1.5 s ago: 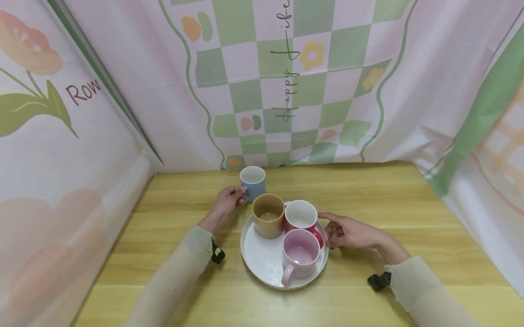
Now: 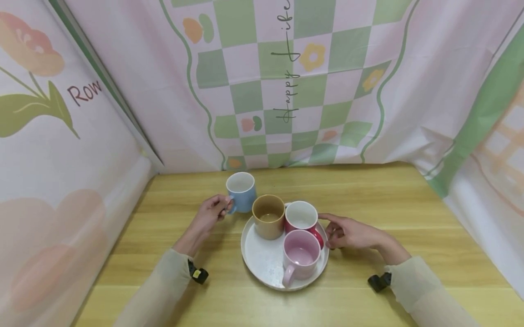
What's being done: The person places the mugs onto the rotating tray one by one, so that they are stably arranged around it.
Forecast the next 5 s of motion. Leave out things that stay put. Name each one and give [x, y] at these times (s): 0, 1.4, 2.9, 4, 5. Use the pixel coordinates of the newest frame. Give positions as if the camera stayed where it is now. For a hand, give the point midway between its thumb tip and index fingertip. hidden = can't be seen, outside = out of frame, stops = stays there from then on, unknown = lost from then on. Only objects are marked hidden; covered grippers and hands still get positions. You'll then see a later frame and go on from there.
light blue mug: [241, 193] [234, 213] [261, 242] [265, 246] [264, 245]
left hand: [242, 201] [229, 225] [251, 253] [255, 252] [255, 240]

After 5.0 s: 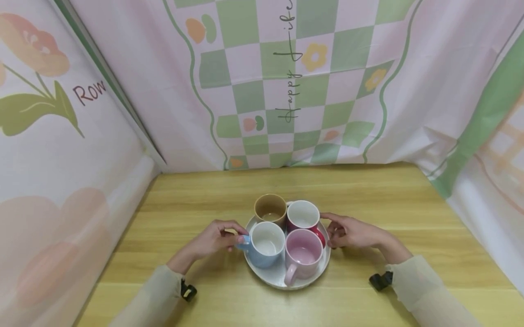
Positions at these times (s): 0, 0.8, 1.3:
left hand: [257, 240] [259, 232] [259, 228]

